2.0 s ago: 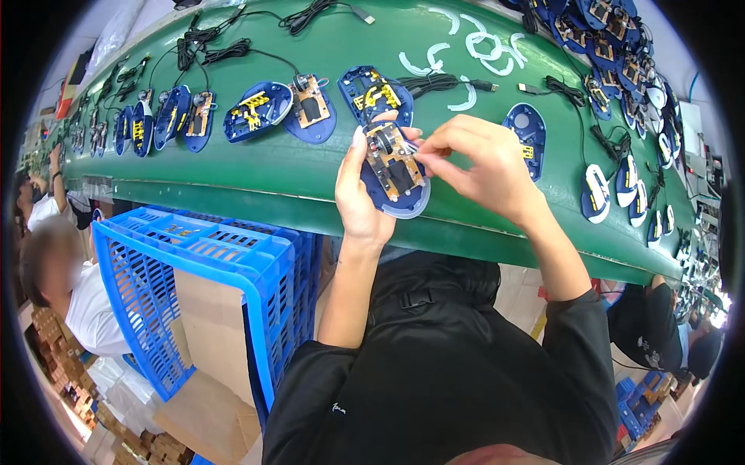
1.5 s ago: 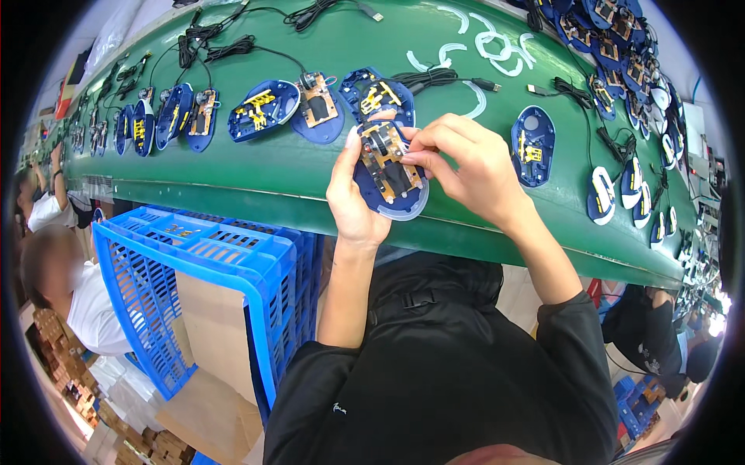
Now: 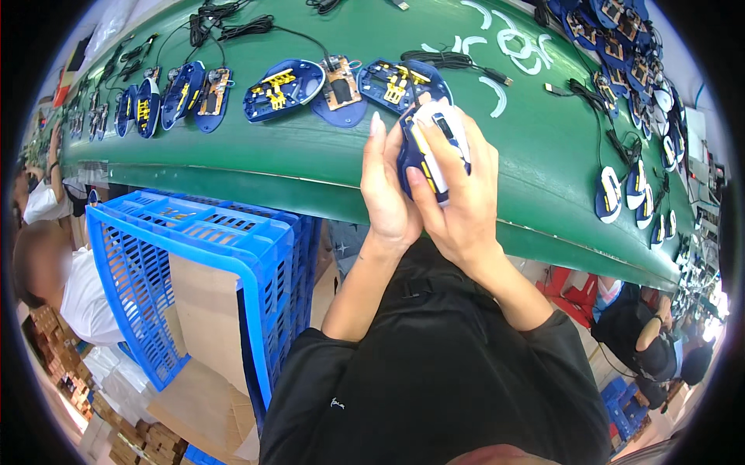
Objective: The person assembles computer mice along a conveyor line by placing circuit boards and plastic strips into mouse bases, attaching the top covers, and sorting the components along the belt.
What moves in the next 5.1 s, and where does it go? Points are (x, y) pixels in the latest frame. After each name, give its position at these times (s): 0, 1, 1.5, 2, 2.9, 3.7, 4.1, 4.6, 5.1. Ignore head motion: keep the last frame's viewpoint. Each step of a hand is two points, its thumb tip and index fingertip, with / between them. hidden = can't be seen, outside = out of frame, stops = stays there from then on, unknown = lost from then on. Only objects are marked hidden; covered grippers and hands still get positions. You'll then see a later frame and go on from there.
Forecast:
blue mouse base with circuit board: (410, 163) (424, 99) (624, 36) (472, 100) (504, 99) hidden hidden hidden hidden
white and blue mouse top cover: (436, 149) (416, 131) (635, 42) (480, 90) (468, 90) (592, 194) (591, 201) stops
white and blue mouse top cover: (404, 85) (404, 85) (404, 85) (404, 85) (404, 85) (416, 82) (415, 98) (411, 102) (418, 112)
bunch of curved translucent plastic strips: (512, 42) (512, 42) (512, 42) (512, 42) (512, 42) (512, 42) (494, 39) outside outside
left hand: (365, 122)/(429, 103) (407, 110)/(409, 80) (464, 94)/(460, 66) (421, 24)/(494, 17) (519, 41)/(503, 16) (431, 96)/(461, 63) (428, 116)/(458, 82) (404, 119)/(430, 88) (420, 131)/(441, 115)
right hand: (418, 173)/(424, 123) (415, 163)/(446, 113) unknown

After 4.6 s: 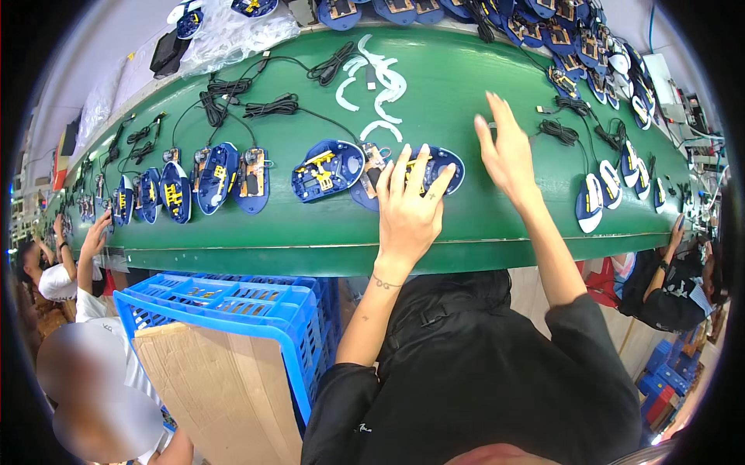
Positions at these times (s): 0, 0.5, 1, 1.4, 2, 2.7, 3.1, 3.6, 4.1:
blue mouse base with circuit board: (370, 178) (370, 178) (370, 178) (370, 178) (370, 178) (370, 178) (390, 174) (330, 213) (309, 209)
white and blue mouse top cover: (431, 172) (446, 177) (444, 177) (438, 178) (431, 182) (475, 150) stops
white and blue mouse top cover: (328, 170) (328, 170) (328, 170) (328, 170) (328, 170) (310, 164) (298, 152) stops
blue mouse base with circuit board: (563, 85) (563, 85) (549, 65) (521, 27) hidden hidden hidden hidden hidden
left hand: (437, 196)/(452, 169) (451, 203)/(464, 188) (449, 202)/(462, 185) (445, 204)/(458, 186) (409, 215)/(398, 183) (386, 179)/(340, 165) (379, 165)/(344, 163) (312, 199)/(317, 167) (301, 205)/(286, 172)
right hand: (471, 111)/(481, 86) (366, 62)/(357, 34) (553, 73)/(552, 51) (542, 40)/(530, 21) (438, 211)/(437, 147) (457, 165)/(496, 133) (394, 195)/(409, 160) (349, 194)/(339, 179) (321, 217)/(322, 202)

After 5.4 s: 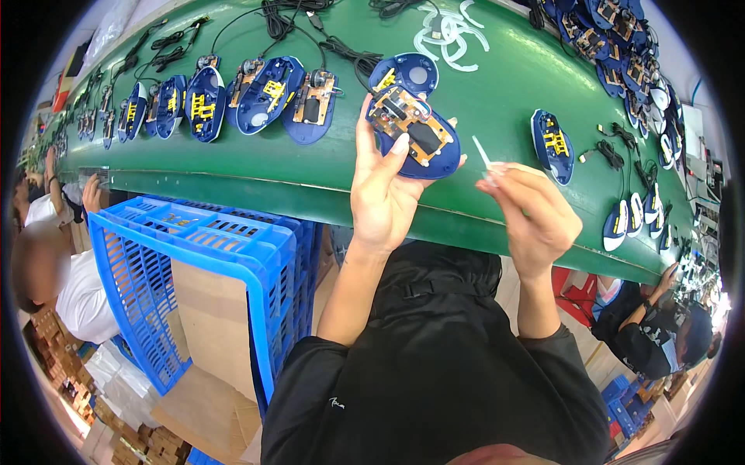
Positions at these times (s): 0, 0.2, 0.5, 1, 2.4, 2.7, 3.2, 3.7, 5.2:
blue mouse base with circuit board: (413, 133) (411, 138) (410, 135) (403, 129) (398, 145) (383, 137) (405, 180) (624, 211) (615, 231)
curved translucent plastic strip: (482, 153) (462, 163) (469, 167) (457, 166) (429, 204) (421, 205) (369, 225) (556, 218) (557, 236)
left hand: (403, 137)/(383, 93) (423, 154)/(365, 97) (443, 176)/(359, 98) (439, 166)/(357, 93) (354, 102)/(406, 87) (350, 94)/(400, 81) (412, 217)/(364, 189) (612, 226)/(600, 200) (612, 214)/(599, 178)
right hand: (488, 183)/(488, 163) (476, 195)/(464, 168) (469, 188)/(468, 168) (463, 154)/(463, 136) (424, 138)/(446, 111) (431, 167)/(444, 134) (457, 200)/(447, 204) (622, 232)/(616, 233) (620, 234)/(619, 224)

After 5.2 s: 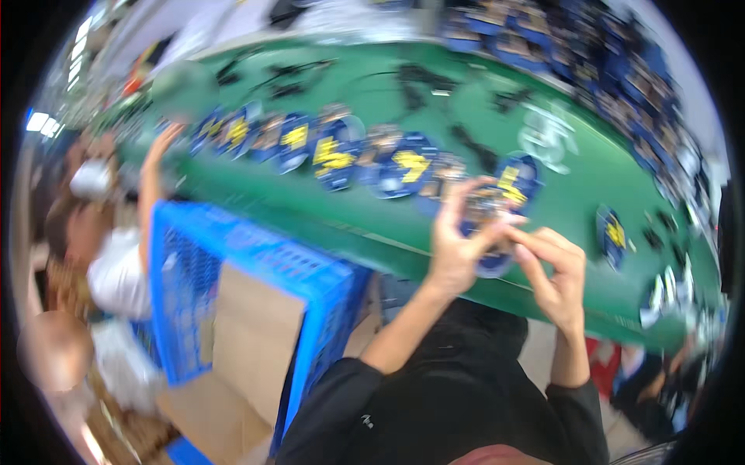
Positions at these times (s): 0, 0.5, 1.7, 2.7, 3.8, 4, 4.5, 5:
blue mouse base with circuit board: (489, 230) (521, 231) (484, 238) (504, 212) (465, 208) (465, 198) (477, 174) (475, 183)
white and blue mouse top cover: (612, 237) (615, 240) (497, 214) (494, 225) (483, 192) (480, 181) (464, 184) (465, 196)
curved translucent plastic strip: (494, 273) (519, 268) hidden hidden hidden hidden hidden hidden
left hand: (507, 220)/(491, 182) (535, 216)/(527, 190) (492, 202)/(502, 184) (460, 237)/(499, 186) (462, 212)/(478, 176) (468, 196)/(474, 166) (451, 205)/(472, 161) (447, 208)/(464, 173)
right hand: (530, 250)/(523, 234) (617, 231)/(625, 221) (505, 239)/(537, 201) (520, 241)/(514, 213) (481, 229)/(505, 184) (475, 218)/(499, 174) (474, 227)/(493, 195) (476, 228)/(495, 200)

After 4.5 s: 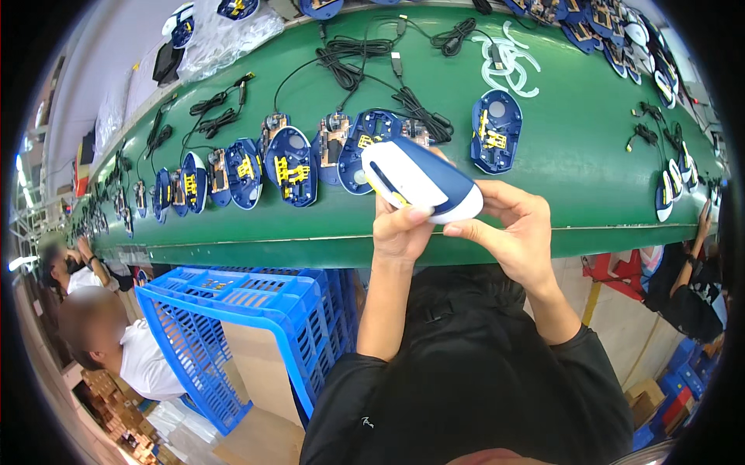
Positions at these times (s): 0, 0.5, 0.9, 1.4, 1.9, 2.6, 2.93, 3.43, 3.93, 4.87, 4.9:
white and blue mouse top cover: (421, 181) (430, 194) (433, 157) (661, 145) (623, 189) stops
white and blue mouse top cover: (496, 131) (496, 131) (496, 131) (496, 131) (496, 131) (496, 131) (453, 142) (464, 142) (489, 141) stops
blue mouse base with circuit board: (416, 133) (416, 133) (416, 133) (416, 133) (438, 153) outside outside (384, 180) (392, 220) (333, 211) (332, 211)
bunch of curved translucent plastic strips: (505, 60) (505, 60) (505, 60) (505, 60) (505, 60) (493, 54) (385, 29) (386, 41) stops
curved translucent plastic strip: hidden hidden hidden hidden hidden hidden hidden hidden hidden (385, 71) (372, 87)
left hand: (416, 215)/(420, 143) (413, 221)/(417, 165) (386, 160)/(405, 122) (383, 164)/(388, 137) (457, 151)/(421, 117) outside unknown
right hand: (453, 225)/(462, 174) (456, 226)/(467, 182) (461, 184)/(460, 149) (681, 173)/(671, 157) (559, 89)/(570, 62) (480, 63)/(497, 24) (369, 41)/(379, 8) (453, 178)/(436, 103) (433, 206)/(427, 197) (408, 78)/(403, 72) (404, 90)/(395, 85)

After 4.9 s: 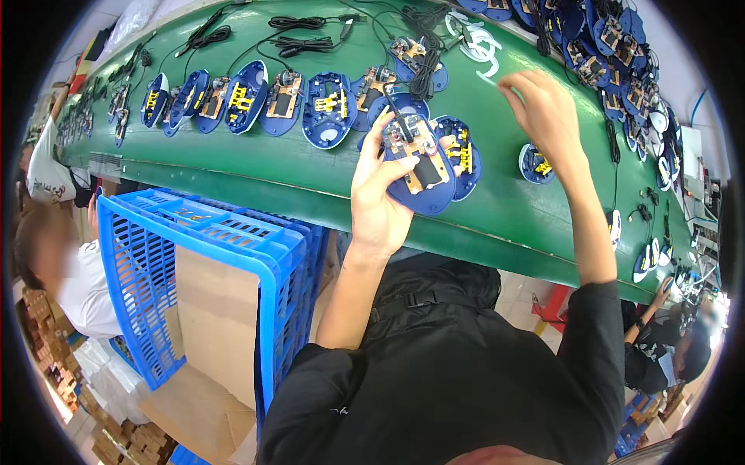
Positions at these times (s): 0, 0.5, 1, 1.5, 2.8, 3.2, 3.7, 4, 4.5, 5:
white and blue mouse top cover: (537, 163) (537, 163) (537, 163) (537, 163) (556, 164) (494, 168) (470, 148) (486, 155) (530, 190) (543, 176)
blue mouse base with circuit board: (416, 163) (439, 150) (455, 146) (490, 165) (498, 179) (471, 173) (453, 149) (473, 187) (534, 166) (544, 143)
curved translucent plastic strip: (488, 79) (475, 177) (480, 183) (507, 205) (507, 218) hidden hidden hidden hidden hidden
left hand: (408, 150)/(399, 114) (463, 186)/(398, 106) (462, 181)/(419, 126) (500, 206)/(488, 158) (471, 143)/(508, 138) (453, 139)/(492, 128) (484, 135)/(481, 125) (482, 152)/(483, 117) (535, 197)/(537, 155) (551, 175)/(538, 131)
right hand: (511, 95)/(508, 88) (485, 209)/(482, 191) (485, 178)/(479, 171) (518, 188)/(509, 192) (546, 167)/(566, 148) (481, 192)/(493, 150) (465, 181)/(480, 127) (477, 191)/(518, 126) (533, 220)/(565, 173) (535, 215)/(568, 164)

